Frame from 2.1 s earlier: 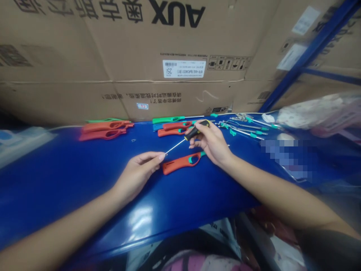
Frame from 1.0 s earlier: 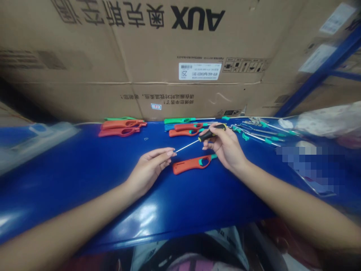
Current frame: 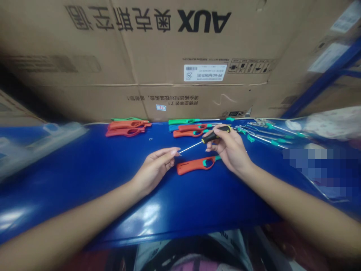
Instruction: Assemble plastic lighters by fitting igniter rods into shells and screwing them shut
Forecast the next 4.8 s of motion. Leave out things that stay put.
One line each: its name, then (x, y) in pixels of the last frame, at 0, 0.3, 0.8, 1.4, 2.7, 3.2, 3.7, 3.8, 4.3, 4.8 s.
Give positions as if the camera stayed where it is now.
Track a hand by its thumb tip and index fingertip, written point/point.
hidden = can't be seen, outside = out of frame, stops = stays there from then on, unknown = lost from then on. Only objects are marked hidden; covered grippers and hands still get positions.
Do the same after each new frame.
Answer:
black and yellow screwdriver: (205, 140) (206, 141) (207, 142) (208, 143) (209, 145) (205, 148) (203, 151) (203, 151) (200, 154) (198, 155)
tiny metal screw: (179, 153) (183, 155) (184, 158) (185, 159) (186, 162) hidden hidden hidden hidden hidden
left hand: (177, 151)/(178, 148) (182, 159)/(182, 154) (185, 162)/(185, 161) (185, 160)/(187, 163) (185, 163)/(186, 167) (188, 167)/(187, 158) (188, 178)/(193, 163) (188, 179)/(194, 164) stops
right hand: (213, 130)/(216, 130) (214, 129)/(217, 130) (214, 131)/(217, 131) (217, 131)/(219, 131) (213, 133)/(220, 126) (202, 151)/(213, 125) (200, 159)/(208, 132) (200, 159)/(206, 131) (198, 162)/(201, 133) (199, 161)/(198, 133)

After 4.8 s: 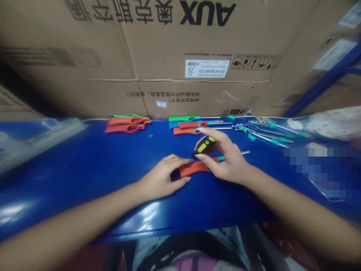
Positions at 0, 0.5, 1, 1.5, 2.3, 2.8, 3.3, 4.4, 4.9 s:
black and yellow screwdriver: (199, 152) (204, 148) (206, 147) (206, 149) (208, 149) (208, 148) (206, 152) (211, 143) (213, 140)
tiny metal screw: hidden hidden hidden hidden (187, 167) (183, 158) (186, 162) (184, 156) (183, 154)
left hand: (190, 178)/(194, 163) (188, 178)/(194, 163) (189, 178)/(193, 163) (189, 178)/(194, 164) (187, 167)/(189, 167) (181, 158)/(180, 154) (186, 161)/(185, 162) (182, 158)/(181, 153) (182, 156)/(180, 151)
right hand: (199, 158)/(199, 130) (201, 149)/(205, 127) (205, 146)/(208, 128) (205, 146)/(207, 129) (208, 145)/(214, 129) (209, 144)/(215, 130) (206, 148)/(209, 135) (218, 137)/(223, 125) (220, 133)/(228, 123)

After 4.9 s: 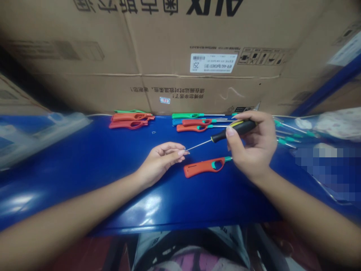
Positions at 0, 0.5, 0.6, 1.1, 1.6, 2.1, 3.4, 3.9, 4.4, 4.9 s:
black and yellow screwdriver: (218, 137) (219, 137) (220, 137) (219, 137) (218, 138) (221, 141) (235, 126) (233, 137) (234, 133) (226, 142)
orange lighter with green trigger and metal rod: (214, 165) (214, 165) (214, 165) (214, 165) (214, 165) (214, 165) (216, 158) (223, 162) (229, 161) (223, 162)
left hand: (185, 153)/(183, 148) (185, 153)/(183, 148) (185, 153)/(183, 148) (186, 154)/(184, 148) (186, 155)/(185, 149) (194, 180)/(197, 158) (188, 166)/(192, 156) (199, 171)/(200, 160) (206, 172)/(209, 160) (208, 176)/(208, 162)
right hand: (226, 130)/(235, 119) (226, 131)/(237, 119) (227, 130)/(238, 119) (227, 130)/(237, 119) (225, 132)/(234, 119) (223, 134)/(236, 116) (240, 112)/(246, 117) (238, 121)/(232, 127) (237, 121)/(238, 118) (215, 148)/(233, 119)

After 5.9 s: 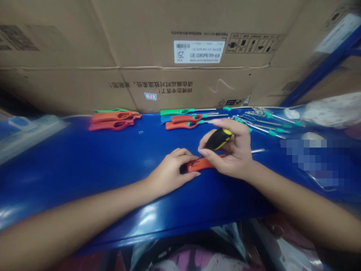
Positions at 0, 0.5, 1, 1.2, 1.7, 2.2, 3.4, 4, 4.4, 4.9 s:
black and yellow screwdriver: (211, 145) (203, 146) (197, 145) (197, 145) (201, 147) (204, 146) (200, 143) (203, 146) (201, 147) (199, 148)
right hand: (201, 155)/(213, 124) (202, 156)/(198, 122) (192, 149)/(186, 130) (200, 140)/(186, 121) (201, 143)/(193, 131) (204, 141)/(196, 126) (205, 143)/(189, 116) (209, 142)/(195, 127) (207, 143)/(192, 122) (204, 145)/(190, 133)

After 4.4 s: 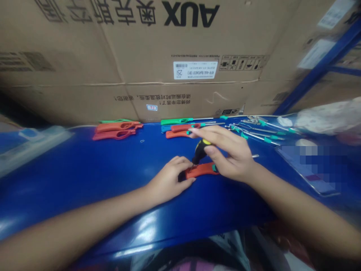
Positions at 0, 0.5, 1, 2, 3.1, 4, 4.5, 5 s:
black and yellow screwdriver: (198, 155) (196, 156) (199, 156) (197, 156) (202, 147) hidden hidden (205, 146)
orange lighter with green trigger and metal rod: (211, 168) (211, 169) (211, 168) (209, 170) (208, 162) (196, 153) (195, 151) (184, 111)
left hand: (195, 178)/(198, 170) (195, 178)/(198, 171) (195, 178)/(199, 169) (195, 177)/(196, 170) (191, 159)/(189, 155) (191, 161)/(188, 151) (185, 156)/(181, 147) (176, 117)/(171, 117)
right hand: (204, 151)/(190, 133) (201, 153)/(189, 142) (200, 154)/(192, 141) (197, 160)/(189, 147) (207, 149)/(204, 147) (203, 153)/(199, 153) (199, 155)/(204, 152) (205, 137)/(200, 128)

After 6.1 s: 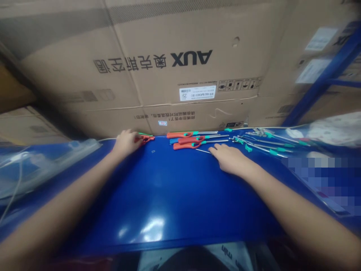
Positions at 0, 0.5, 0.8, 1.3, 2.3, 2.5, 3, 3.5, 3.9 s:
orange lighter shell half: hidden (141, 134) (181, 156) (189, 159) (187, 166) stops
orange lighter shell half: hidden (141, 139) (180, 164) (188, 178) (194, 180) (193, 181) (190, 180) stops
small green plastic trigger: hidden hidden hidden hidden hidden (238, 140) (231, 143) (221, 139) (207, 153)
left hand: (142, 141)/(140, 140) (144, 134)/(141, 139) (180, 160)/(179, 164) (183, 170)/(182, 156) (185, 182)/(189, 171) (183, 183)/(191, 170) (180, 180)/(192, 170) (186, 187)/(193, 171) (186, 189)/(193, 172)
right hand: (222, 159)/(211, 153) (219, 157)/(210, 152) (194, 170)/(188, 160) (204, 158)/(207, 161) (228, 141)/(233, 142) (243, 148)/(245, 143) (233, 148)/(231, 147) (221, 142)/(221, 141) (207, 155)/(207, 154)

